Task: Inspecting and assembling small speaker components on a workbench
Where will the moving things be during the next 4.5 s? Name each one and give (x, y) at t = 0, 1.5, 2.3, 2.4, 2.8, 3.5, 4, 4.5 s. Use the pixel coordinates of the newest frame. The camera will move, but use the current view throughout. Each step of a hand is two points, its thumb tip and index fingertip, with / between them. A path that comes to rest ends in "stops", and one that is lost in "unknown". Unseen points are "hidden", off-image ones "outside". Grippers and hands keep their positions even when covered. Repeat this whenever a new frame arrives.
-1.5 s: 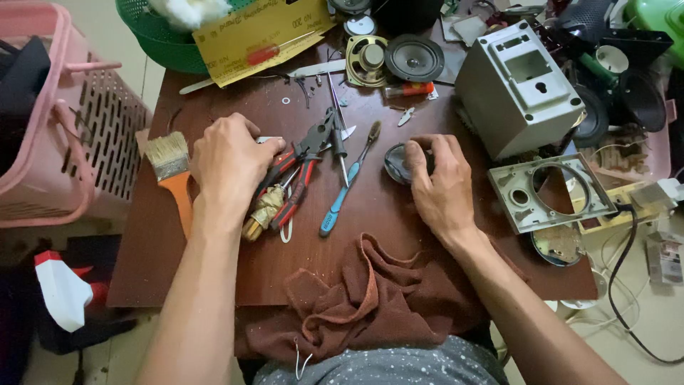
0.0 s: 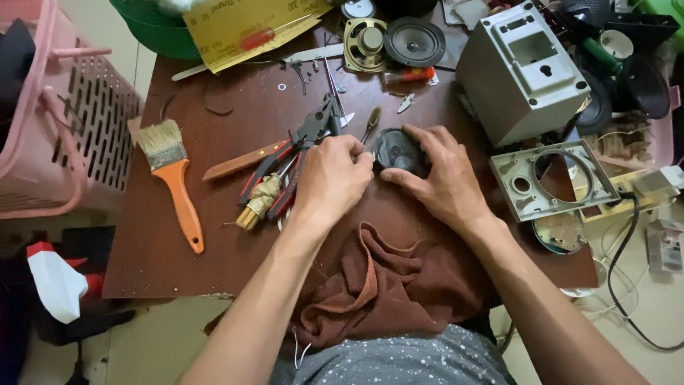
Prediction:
small metal blade: (371, 156) (381, 158) (381, 157) hidden hidden hidden (364, 143) (366, 151)
left hand: (365, 158)/(366, 163) (373, 166)/(373, 169) (375, 164)/(377, 170) (376, 168)/(376, 176) (376, 170)/(379, 176) (367, 160)/(372, 163) (363, 153)/(367, 151) (370, 162)/(370, 166)
right hand: (383, 177)/(403, 126) (400, 144)/(413, 138) (403, 140)/(414, 135) (403, 139)/(414, 136) (404, 138)/(411, 137) (405, 174)/(390, 110) (385, 176)/(392, 138) (386, 172)/(394, 140)

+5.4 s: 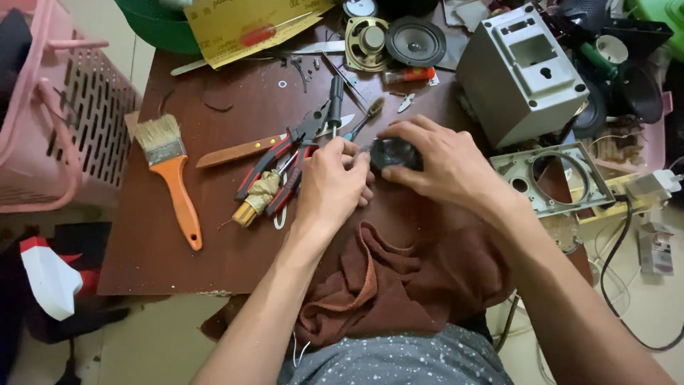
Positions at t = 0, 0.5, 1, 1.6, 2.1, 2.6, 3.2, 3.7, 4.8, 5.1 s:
small round speaker driver: (393, 155) (391, 150) (389, 149) (387, 148) stops
small metal blade: (363, 153) (368, 159) (365, 155) (357, 147) (359, 148) (353, 139) (358, 151) stops
left hand: (367, 160)/(366, 164) (366, 166)/(369, 172) (364, 162)/(367, 167) (364, 157)/(363, 154) (363, 157)/(369, 164) (353, 148)/(362, 158) (360, 160)/(365, 169) (362, 157)/(366, 163) stops
right hand: (386, 175)/(389, 138) (379, 173)/(388, 130) (386, 174)/(394, 133) (381, 172)/(399, 127) (372, 167)/(391, 120) (373, 169)/(388, 120) (372, 169)/(390, 124) (372, 169)/(392, 115) stops

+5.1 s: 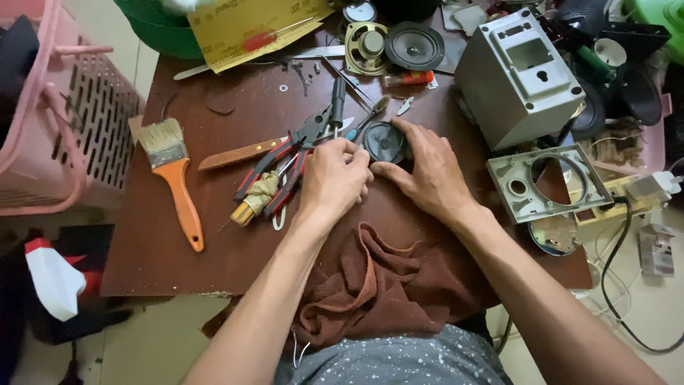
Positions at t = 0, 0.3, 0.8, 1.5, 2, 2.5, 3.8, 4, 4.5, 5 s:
small metal blade: (360, 148) (360, 148) hidden hidden hidden (348, 134) hidden hidden hidden hidden
left hand: (364, 158)/(368, 164) (366, 160)/(368, 166) (362, 156)/(363, 160) (364, 152)/(364, 160) (361, 154)/(362, 161) (349, 143)/(353, 147) (368, 152)/(363, 156) stops
right hand: (375, 171)/(391, 120) (376, 177)/(393, 118) (382, 168)/(388, 118) (379, 165)/(396, 118) (375, 163)/(403, 127) (375, 159)/(358, 121) (401, 138)/(405, 143) (406, 133)/(407, 138) (411, 120)/(417, 134) (379, 132)/(398, 132)

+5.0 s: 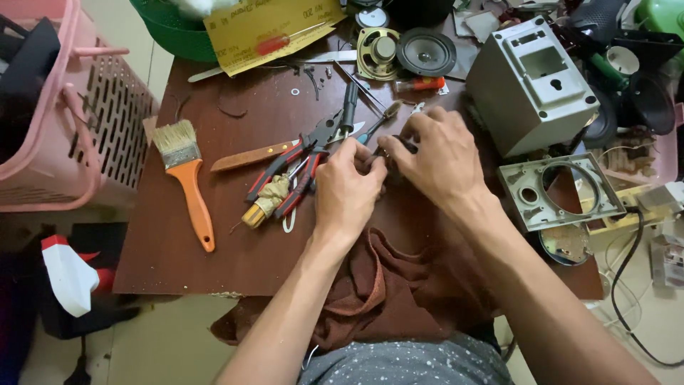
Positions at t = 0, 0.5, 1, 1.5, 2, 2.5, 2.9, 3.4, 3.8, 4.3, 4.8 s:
small round speaker driver: (393, 163) (398, 166) (393, 155) (388, 157) (392, 157) (397, 158) stops
black speaker cone: (409, 148) (416, 144) (433, 148) (445, 148) (438, 160) (433, 157) (436, 157) (429, 166) (437, 156) (436, 159) (435, 99)
right hand: (391, 139)/(410, 139) (413, 134)/(424, 143) (454, 124)/(444, 142) (472, 121)/(464, 142) (449, 142)/(453, 134) (434, 161)/(428, 156) (440, 161)/(436, 155) (413, 166)/(419, 153) (430, 157)/(437, 162) (426, 175)/(442, 170) (425, 100)/(457, 95)

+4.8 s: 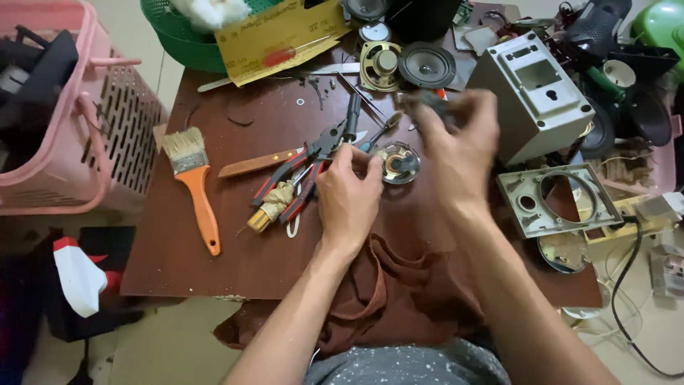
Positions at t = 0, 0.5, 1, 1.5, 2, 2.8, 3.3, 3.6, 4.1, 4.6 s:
small round speaker driver: (398, 164) (389, 159) (388, 167) (390, 167) (390, 168) (383, 170) (387, 164) (388, 166) (395, 169) (395, 167)
left hand: (378, 160)/(371, 165) (368, 156)/(364, 163) (357, 150)/(365, 161) (379, 166)/(377, 166) (373, 162)/(375, 165) (354, 164)/(357, 169) (370, 166)/(366, 169) (369, 168)/(366, 171) (375, 173)/(370, 175) (376, 172)/(372, 173)
right hand: (419, 109)/(450, 103) (404, 155)/(408, 141) (398, 172)/(395, 152) (396, 172)/(393, 147) (398, 165)/(399, 157) (396, 164)/(386, 146) (393, 164)/(388, 157) (396, 163)/(389, 158) (416, 151)/(413, 147) (413, 148)/(408, 132)

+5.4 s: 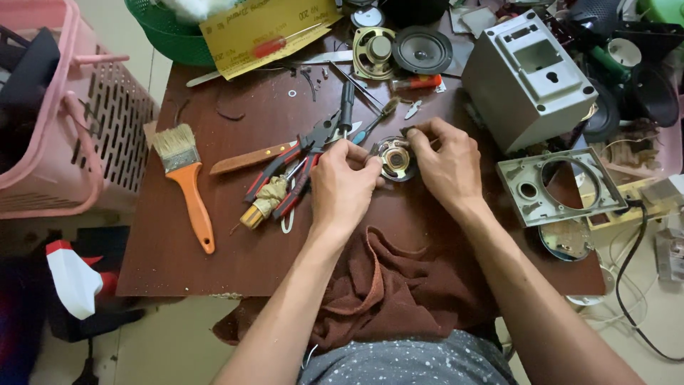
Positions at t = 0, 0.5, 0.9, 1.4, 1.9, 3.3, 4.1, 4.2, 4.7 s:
left hand: (376, 164)/(374, 164) (378, 162)/(374, 164) (377, 163)/(373, 164) (364, 150)/(362, 154) (407, 173)/(405, 144) (417, 173)/(416, 150) (406, 162)/(400, 133) (405, 163)/(401, 133) (394, 162)/(395, 148)
right hand: (413, 135)/(411, 134) (422, 132)/(415, 133) (425, 130)/(419, 134) (417, 135)/(413, 137) (413, 134)/(410, 137) (428, 123)/(429, 137) (431, 129)/(432, 120) (413, 146)/(423, 133) (405, 147)/(408, 141)

